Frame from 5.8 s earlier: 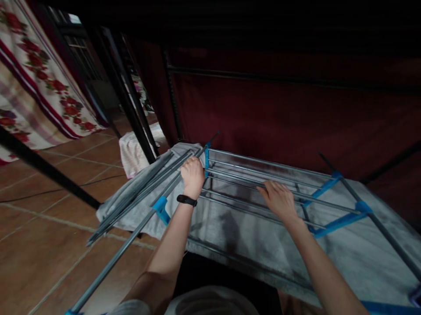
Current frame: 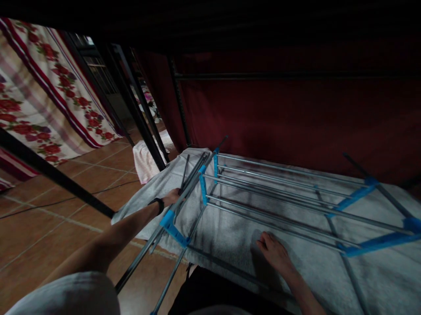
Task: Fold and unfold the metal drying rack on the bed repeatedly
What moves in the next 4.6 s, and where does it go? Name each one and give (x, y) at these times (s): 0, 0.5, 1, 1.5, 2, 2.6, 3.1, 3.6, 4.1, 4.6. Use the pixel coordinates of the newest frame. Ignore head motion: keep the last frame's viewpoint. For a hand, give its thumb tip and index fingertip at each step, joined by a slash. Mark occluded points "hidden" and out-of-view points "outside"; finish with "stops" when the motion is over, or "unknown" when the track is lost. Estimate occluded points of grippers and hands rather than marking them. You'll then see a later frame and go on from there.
silver metal rod: hidden hidden (182, 157) (231, 114) (300, 116) (326, 166) (329, 218) (304, 233) (292, 239) (277, 247)

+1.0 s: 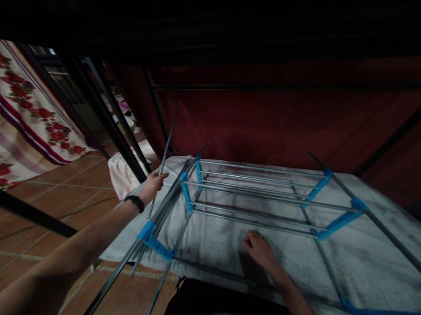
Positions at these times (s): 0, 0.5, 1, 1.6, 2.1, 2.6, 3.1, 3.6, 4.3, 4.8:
silver metal rod: (162, 166) (205, 123) (263, 123) (288, 163) (297, 208) (280, 225) (271, 233) (260, 243) (252, 242) (250, 242)
left hand: (169, 174)/(163, 177) (203, 149)/(196, 153) (241, 145)/(232, 149) (264, 171)/(257, 172) (245, 216)/(243, 217) (231, 228)/(230, 230) (223, 234)/(223, 234) (223, 237)/(224, 236) (223, 240)/(222, 239) (235, 245)/(232, 241)

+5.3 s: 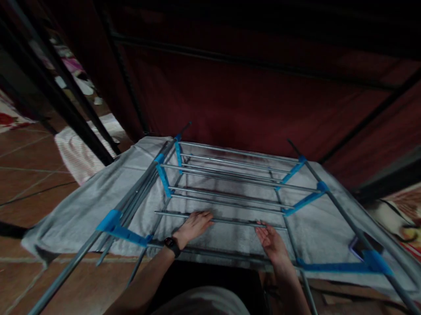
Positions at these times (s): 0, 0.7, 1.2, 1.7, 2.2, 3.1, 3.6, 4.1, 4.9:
silver metal rod: (221, 220) (218, 217) (225, 219) (225, 219) (225, 220) (219, 210) (217, 205) (217, 205) (221, 196)
left hand: (212, 224)/(212, 222) (214, 221)/(214, 220) (209, 221)/(218, 221) (209, 222)/(216, 222) (216, 224)/(216, 222) (219, 215)/(221, 211) (219, 209)/(220, 207) (220, 208)/(221, 206) (227, 200)/(227, 198)
right hand: (266, 227)/(265, 224) (277, 225)/(276, 224) (277, 229)/(282, 225) (276, 229)/(281, 224) (276, 228)/(281, 224) (281, 222)/(284, 219) (287, 217)/(288, 214) (288, 217)/(288, 214) (295, 203)/(294, 203)

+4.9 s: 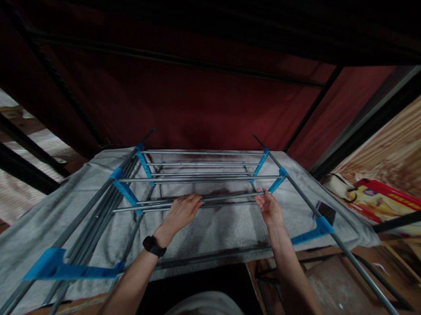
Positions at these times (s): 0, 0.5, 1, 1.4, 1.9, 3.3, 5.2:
silver metal rod: (196, 201) (201, 198) (202, 197) (203, 197) (203, 196) (214, 192) (211, 192)
left hand: (202, 203)/(202, 202) (205, 200)/(205, 200) (207, 199)/(207, 199) (207, 198)/(207, 197) (207, 197)/(207, 195) (205, 194)/(208, 193) (116, 186)/(126, 190)
right hand: (264, 192)/(264, 192) (263, 190)/(263, 191) (263, 187)/(263, 189) (264, 187)/(264, 189) (264, 187)/(264, 188) (150, 206)/(143, 201) (133, 201)/(127, 192)

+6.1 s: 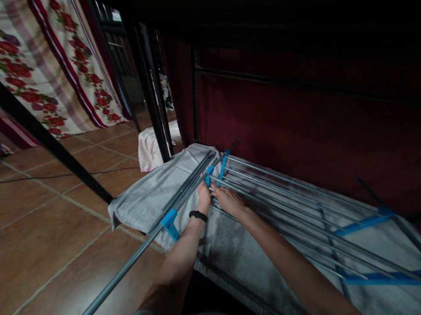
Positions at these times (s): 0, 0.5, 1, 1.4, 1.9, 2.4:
right hand: (214, 194)/(209, 183) (215, 195)/(209, 184) (215, 195)/(209, 186) (214, 194)/(210, 187) (215, 195)/(214, 192) (215, 194)/(214, 191)

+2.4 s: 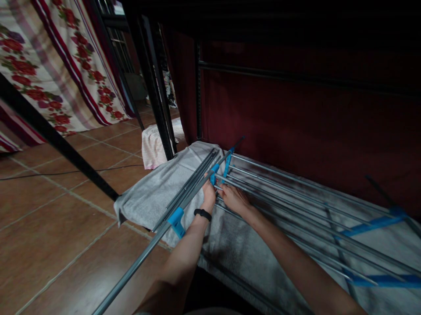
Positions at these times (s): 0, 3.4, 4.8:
silver metal rod: (287, 230) (286, 229) (276, 210)
right hand: (220, 192)/(218, 189) (229, 195)/(229, 197) (251, 206)/(252, 203)

